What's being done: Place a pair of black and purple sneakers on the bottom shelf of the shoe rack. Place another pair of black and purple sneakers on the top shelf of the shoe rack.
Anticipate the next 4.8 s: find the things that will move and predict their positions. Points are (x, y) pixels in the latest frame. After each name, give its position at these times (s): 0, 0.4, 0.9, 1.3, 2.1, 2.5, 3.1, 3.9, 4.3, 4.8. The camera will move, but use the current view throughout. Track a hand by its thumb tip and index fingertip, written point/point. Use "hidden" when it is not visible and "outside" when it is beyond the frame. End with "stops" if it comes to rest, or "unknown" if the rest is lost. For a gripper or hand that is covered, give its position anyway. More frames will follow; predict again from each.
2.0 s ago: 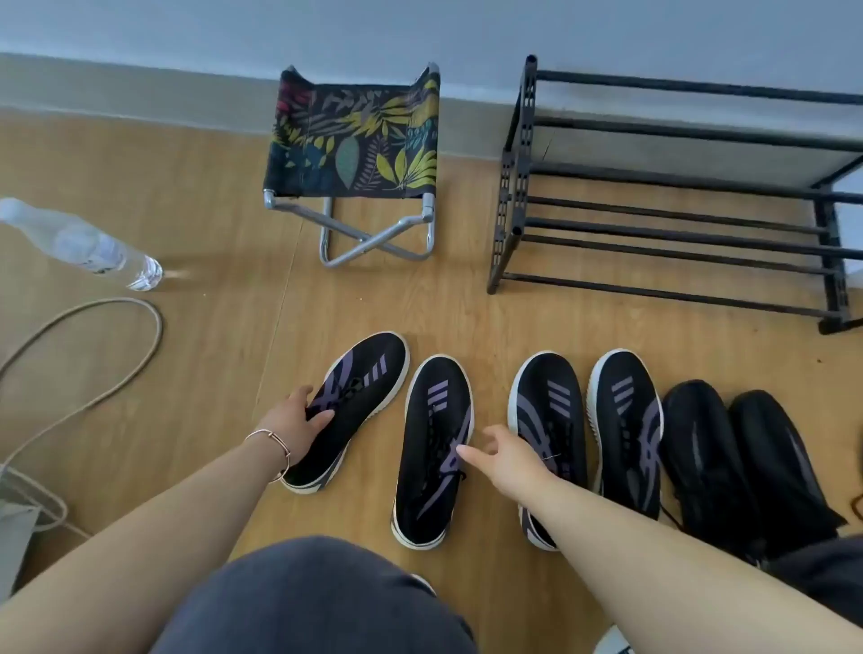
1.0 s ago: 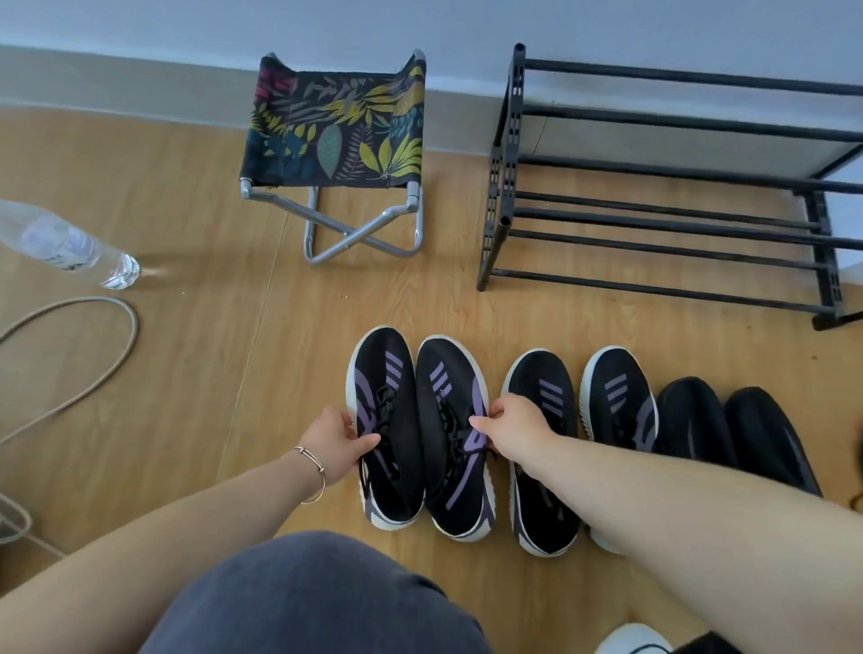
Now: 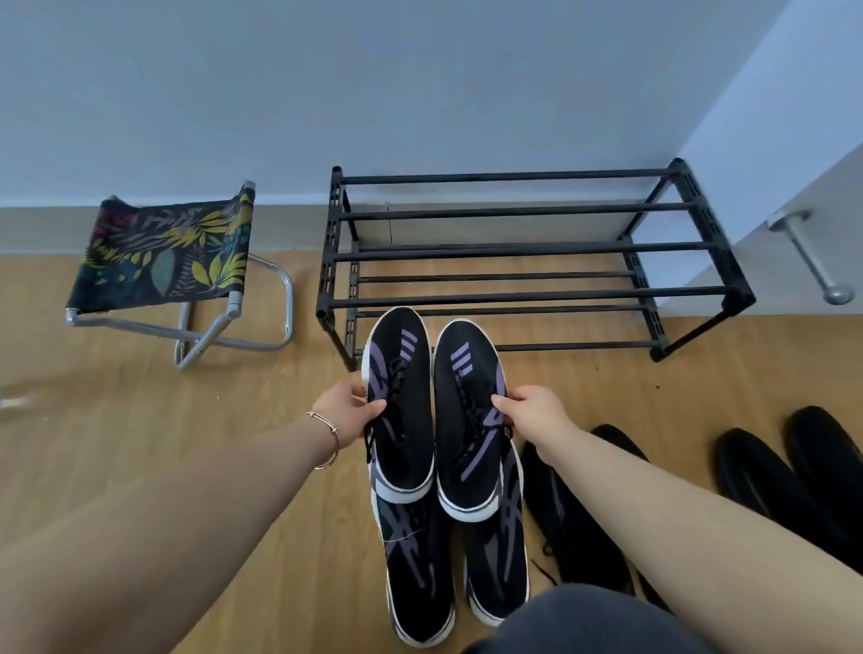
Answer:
black and purple sneaker: (399, 402) (401, 391) (400, 390) (400, 388) (391, 313) (391, 310) (395, 291) stops
black and purple sneaker: (469, 418) (467, 399) (469, 399) (467, 395) (454, 313) (450, 310) (451, 292) (459, 294) stops
black and gray-purple sneaker: (417, 564) (417, 564) (417, 564) (417, 564) (417, 564) (417, 564) (417, 564) (417, 564) (417, 564) (419, 528)
black and gray-purple sneaker: (496, 546) (496, 546) (496, 546) (496, 546) (496, 546) (496, 546) (496, 546) (496, 546) (496, 546) (492, 513)
left hand: (384, 403)/(368, 400) (387, 393)/(368, 381) (404, 438)/(378, 431) (404, 443)/(378, 439) (389, 364)/(371, 360) (399, 373)/(367, 363) (406, 354)/(379, 336) (415, 408)/(394, 364) (440, 510)/(400, 464) (437, 544)/(385, 539)
right hand: (499, 402)/(496, 413) (490, 381)/(487, 391) (477, 448)/(491, 440) (478, 457)/(486, 441) (467, 375)/(477, 357) (465, 379)/(479, 345) (457, 346)/(471, 330) (460, 434)/(471, 388) (482, 487)/(509, 438) (474, 539)/(521, 483)

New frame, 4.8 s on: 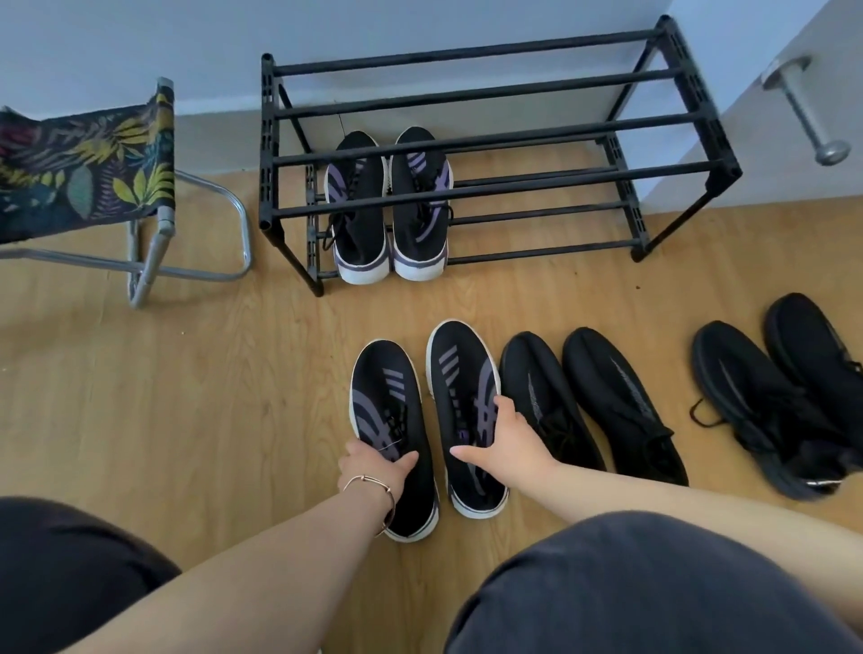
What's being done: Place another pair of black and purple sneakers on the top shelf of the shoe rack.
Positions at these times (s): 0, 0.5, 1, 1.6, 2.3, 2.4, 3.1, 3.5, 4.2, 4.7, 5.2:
black and gray-purple sneaker: (392, 436) (398, 430) (400, 416) (367, 321) (337, 163) (340, 169) (335, 166) (330, 134) (323, 106) (324, 125) (324, 125)
black and gray-purple sneaker: (467, 417) (464, 416) (471, 407) (460, 305) (425, 149) (425, 155) (422, 153) (412, 119) (410, 99) stops
left hand: (417, 452)/(367, 452) (395, 444)/(363, 436) (384, 431)/(377, 433) (340, 343)/(341, 345) (304, 159)/(300, 181) (309, 166)/(304, 186) (358, 261)/(287, 182) (357, 219)/(297, 152) (349, 193)/(275, 114) (426, 189)/(384, 106) (545, 309)/(511, 255)
right hand: (452, 443)/(498, 390) (472, 428)/(497, 405) (492, 427)/(504, 404) (490, 333)/(499, 312) (448, 158)/(460, 153) (447, 160)/(456, 158) (409, 258)/(445, 180) (403, 213)/(425, 155) (413, 184)/(448, 116) (514, 200)/(543, 100) (626, 315)/(648, 250)

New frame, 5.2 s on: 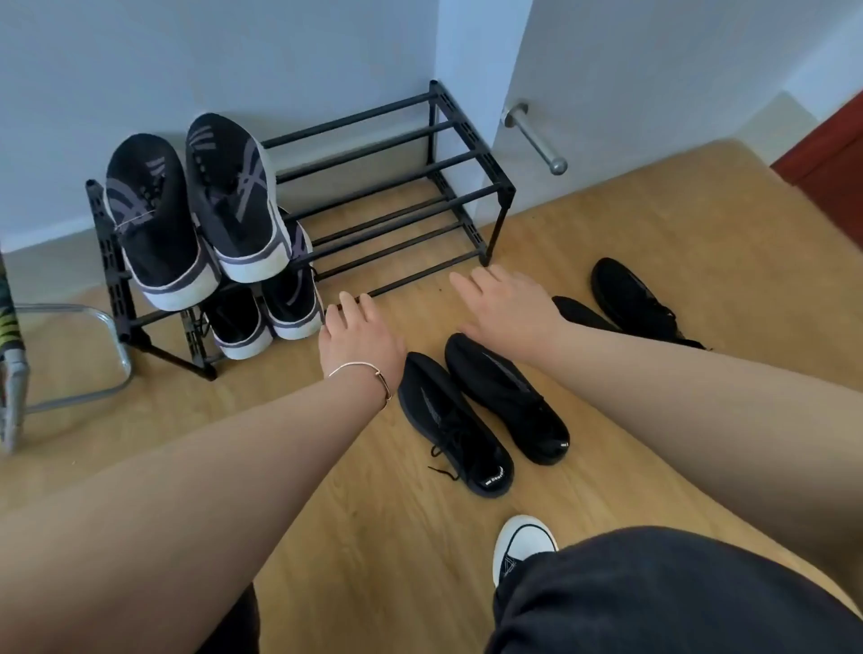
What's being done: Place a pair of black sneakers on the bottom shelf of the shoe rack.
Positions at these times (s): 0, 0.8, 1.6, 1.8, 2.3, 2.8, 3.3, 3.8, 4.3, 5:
all-black sneaker: (453, 425) (450, 423) (428, 384) (422, 374) (396, 322) (391, 313) (389, 314) (378, 274) (359, 244) (361, 239)
all-black sneaker: (508, 399) (506, 393) (486, 384) (480, 373) (452, 313) (444, 303) (444, 301) (434, 261) (412, 227) (411, 224)
left hand: (398, 335)/(359, 299) (460, 419)/(438, 441) (421, 394)/(419, 397) (414, 387)/(413, 386) (388, 328)/(387, 332) (399, 332)/(386, 348) (425, 362)/(391, 361) (403, 313)/(387, 315) (376, 286)/(368, 286) (387, 293)/(364, 272)
right hand: (460, 320)/(461, 266) (503, 386)/(520, 383) (498, 386)/(504, 388) (493, 377)/(501, 373) (464, 309)/(468, 306) (474, 308)/(480, 302) (458, 370)/(476, 328) (449, 312)/(465, 282) (418, 269)/(437, 258) (426, 277)/(441, 245)

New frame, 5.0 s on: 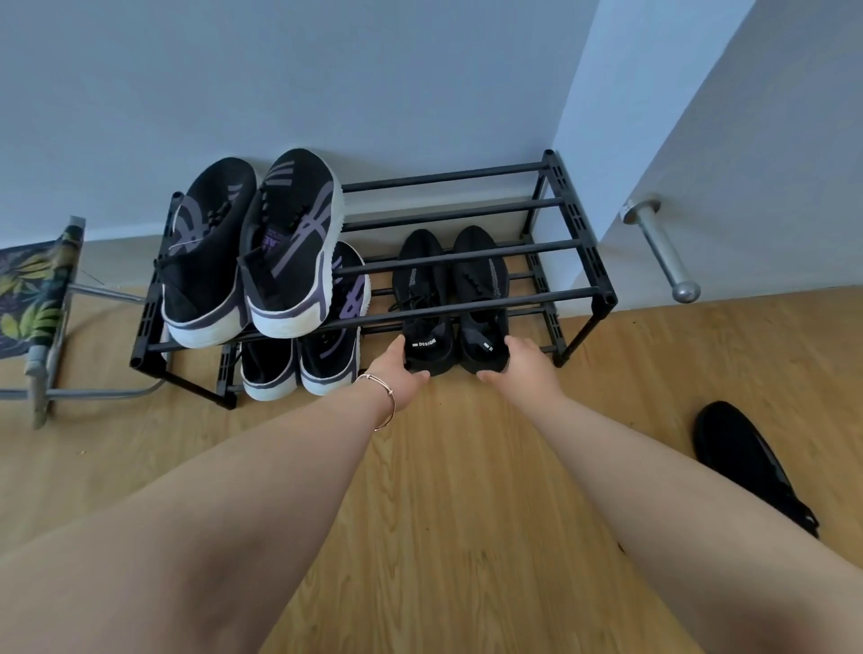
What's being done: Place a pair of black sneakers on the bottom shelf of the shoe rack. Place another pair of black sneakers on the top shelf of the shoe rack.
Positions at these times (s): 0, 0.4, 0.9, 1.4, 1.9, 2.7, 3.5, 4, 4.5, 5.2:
all-black sneaker: (681, 516) (681, 516) (681, 516) (681, 516) (681, 516) (687, 536) (591, 518) (471, 468) (432, 365) (425, 293)
all-black sneaker: (748, 463) (748, 463) (748, 463) (748, 463) (748, 463) (756, 511) (672, 509) (557, 457) (525, 352) (510, 274)
left hand: (428, 376)/(413, 342) (421, 378)/(397, 331) (388, 368)/(389, 276) (518, 407)/(497, 326) (647, 476)/(604, 415) (700, 532)/(648, 527) (583, 525)/(552, 494) (458, 483)/(431, 446) (410, 375)/(388, 341) (405, 266)/(379, 274)
right hand: (480, 369)/(509, 333) (473, 378)/(489, 331) (483, 387)/(514, 310) (628, 434)/(642, 354) (773, 489)/(796, 435) (756, 526)/(774, 512) (680, 527)/(693, 520) (567, 479)/(584, 472) (536, 370)/(547, 366) (512, 260)/(547, 283)

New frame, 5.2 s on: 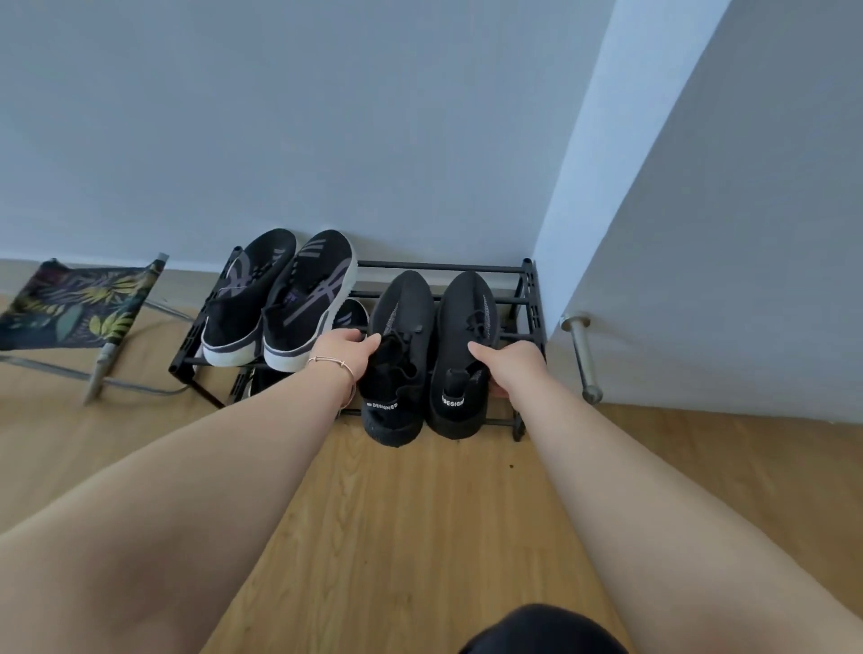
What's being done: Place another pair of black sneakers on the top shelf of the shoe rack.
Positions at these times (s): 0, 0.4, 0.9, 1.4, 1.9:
all-black sneaker: (398, 356) (400, 353) (402, 325) (414, 297) (413, 297)
all-black sneaker: (462, 353) (481, 345) (474, 323) (468, 284) (462, 288)
left hand: (382, 333)/(366, 335) (416, 414)/(380, 391) (403, 374)/(376, 357) (419, 338)/(392, 330) (419, 337)/(393, 333)
right hand: (468, 343)/(490, 366) (435, 383)/(491, 367) (439, 384)/(468, 374) (464, 347)/(480, 338) (465, 348)/(479, 338)

